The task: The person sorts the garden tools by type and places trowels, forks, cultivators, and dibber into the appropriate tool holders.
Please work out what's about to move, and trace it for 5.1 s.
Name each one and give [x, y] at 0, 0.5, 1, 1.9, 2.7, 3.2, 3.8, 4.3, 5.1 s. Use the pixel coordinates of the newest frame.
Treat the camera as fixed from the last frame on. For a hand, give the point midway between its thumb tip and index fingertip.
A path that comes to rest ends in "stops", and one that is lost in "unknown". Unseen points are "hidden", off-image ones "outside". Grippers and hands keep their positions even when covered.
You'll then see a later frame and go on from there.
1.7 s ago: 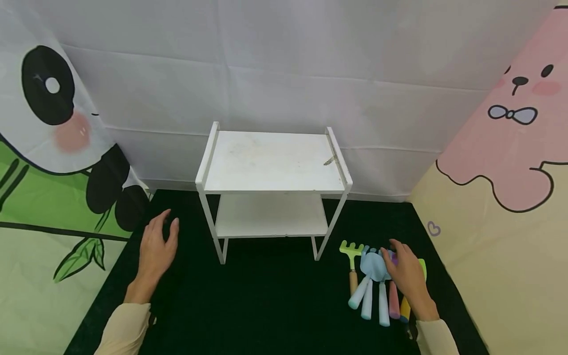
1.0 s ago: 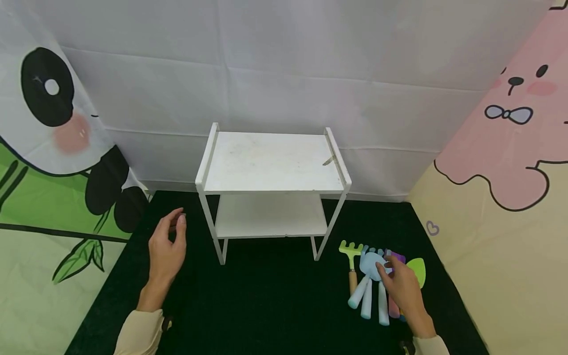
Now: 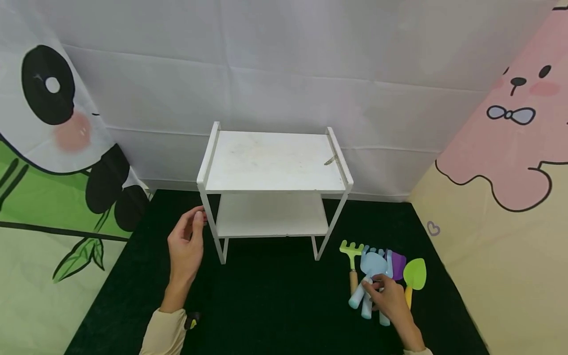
light blue trowel: [367, 278] [367, 278] [367, 278] [367, 278] [370, 273] [369, 268] [369, 262] [369, 257] [364, 242]
right hand: [358, 281] [354, 282] [354, 283] [357, 282] [360, 278] [360, 275] [361, 273] [362, 270] [361, 259]

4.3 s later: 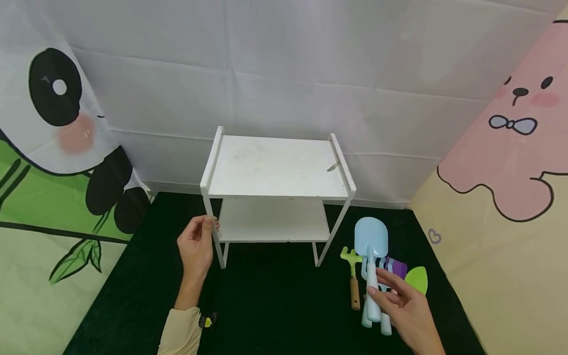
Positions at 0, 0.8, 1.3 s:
light blue trowel: [371, 264] [366, 249] [348, 240]
right hand: [364, 277] [363, 266] [345, 256]

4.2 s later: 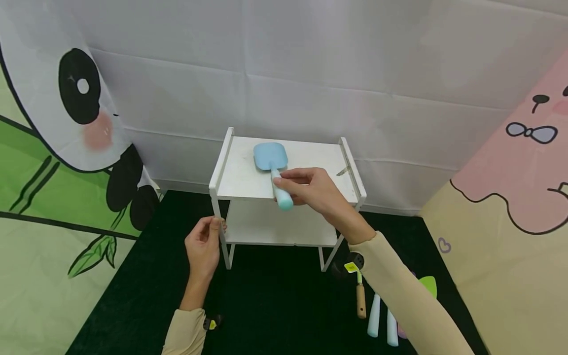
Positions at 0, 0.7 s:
light blue trowel: [275, 173] [265, 166]
right hand: [270, 179] [258, 170]

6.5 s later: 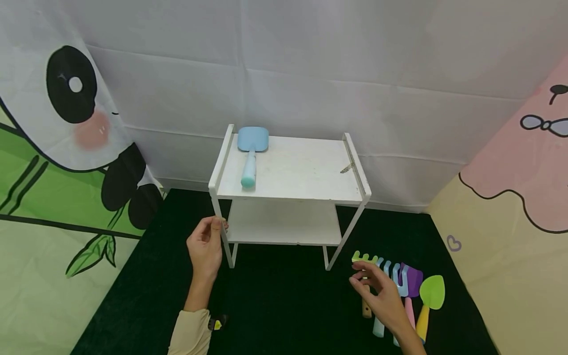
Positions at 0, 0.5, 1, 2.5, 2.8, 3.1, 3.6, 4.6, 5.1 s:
green hand rake with wooden handle: [366, 283] [366, 283] [366, 283] [364, 284] [363, 284] [364, 286] [368, 288] [364, 290] [353, 288]
right hand: [345, 270] [351, 275] [356, 282] [354, 292] [354, 291] [355, 292] [359, 295] [355, 300] [346, 299]

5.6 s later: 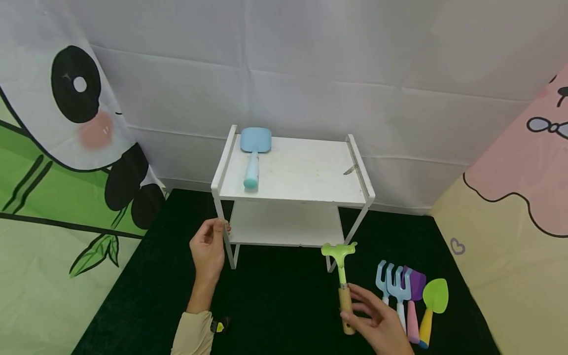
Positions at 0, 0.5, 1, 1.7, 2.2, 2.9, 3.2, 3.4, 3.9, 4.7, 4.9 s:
green hand rake with wooden handle: [343, 286] [329, 274] [320, 260] [304, 240] [293, 229] [278, 219] [273, 217] [270, 215] [263, 213] [257, 211] [257, 211]
right hand: [336, 296] [322, 285] [313, 272] [299, 252] [286, 239] [272, 228] [266, 225] [263, 224] [255, 221] stops

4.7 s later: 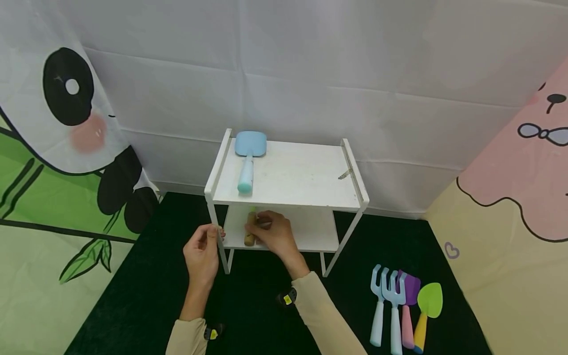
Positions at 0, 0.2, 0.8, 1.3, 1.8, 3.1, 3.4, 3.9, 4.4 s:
right hand: [244, 221] [246, 222] [256, 226] [267, 230] [280, 240] [328, 260] [339, 263] [354, 273] [364, 283]

